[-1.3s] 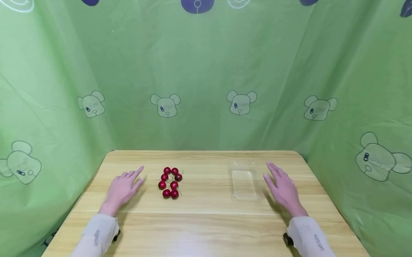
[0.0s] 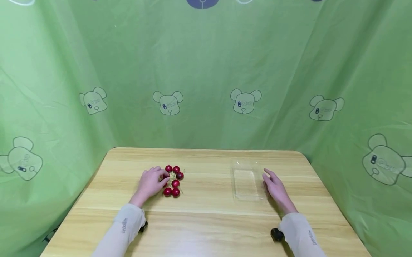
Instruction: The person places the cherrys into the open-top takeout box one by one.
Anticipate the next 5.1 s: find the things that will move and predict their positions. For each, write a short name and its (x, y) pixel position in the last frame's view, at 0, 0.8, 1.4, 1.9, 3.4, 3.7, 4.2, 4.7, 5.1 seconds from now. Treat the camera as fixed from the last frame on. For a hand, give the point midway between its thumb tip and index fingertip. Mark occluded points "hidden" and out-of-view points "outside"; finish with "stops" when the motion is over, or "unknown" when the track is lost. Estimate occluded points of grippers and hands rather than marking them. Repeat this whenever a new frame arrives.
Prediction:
red cherry: hidden hidden hidden hidden (177, 175) (184, 174) (197, 172) (203, 170) (209, 170)
left hand: (180, 177) (182, 179) (183, 179) (182, 179) (188, 167) (195, 167) (206, 166) (212, 164) (216, 164)

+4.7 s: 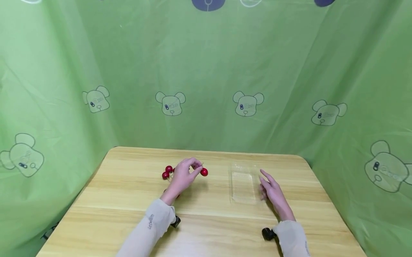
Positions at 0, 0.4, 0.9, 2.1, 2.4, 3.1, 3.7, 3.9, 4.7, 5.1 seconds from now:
red cherry: (204, 172) (210, 172) (214, 170) (232, 169) (233, 170) (234, 172) stops
left hand: (212, 166) (217, 166) (223, 164) (239, 164) (241, 165) (243, 167) stops

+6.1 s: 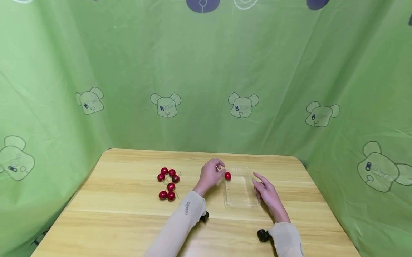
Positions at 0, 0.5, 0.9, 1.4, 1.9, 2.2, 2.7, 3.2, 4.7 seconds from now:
left hand: (235, 168) (225, 164) (212, 163) (189, 166) (180, 175) (177, 178) (178, 182) (177, 181) (177, 171)

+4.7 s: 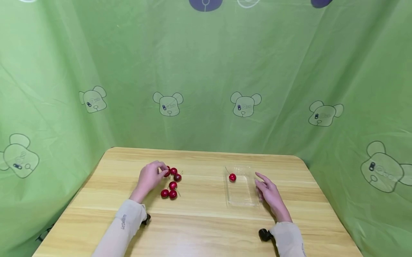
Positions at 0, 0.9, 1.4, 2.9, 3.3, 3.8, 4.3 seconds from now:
red cherry: (167, 173) (181, 170) (184, 173) (210, 175) (216, 176) (221, 175) (227, 175)
left hand: (179, 170) (189, 169) (194, 170) (220, 170) (226, 171) (231, 170) (236, 169)

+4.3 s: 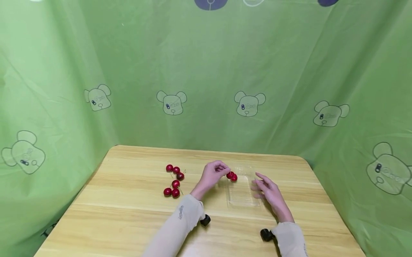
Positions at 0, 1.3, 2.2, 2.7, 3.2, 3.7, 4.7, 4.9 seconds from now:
left hand: (239, 169) (239, 174) (239, 175) (239, 175) (239, 175) (238, 175) (220, 168) (210, 166)

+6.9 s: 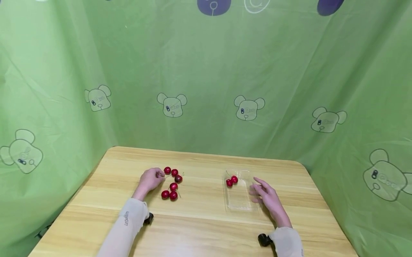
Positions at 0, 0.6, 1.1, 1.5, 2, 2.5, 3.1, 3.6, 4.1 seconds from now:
red cherry: (174, 173) (174, 173) (174, 173) (175, 174) (174, 169) (177, 166) (180, 171) (184, 171) (191, 171)
left hand: (175, 176) (176, 176) (177, 176) (175, 176) (177, 174) (179, 168) (183, 166) (187, 165) (195, 165)

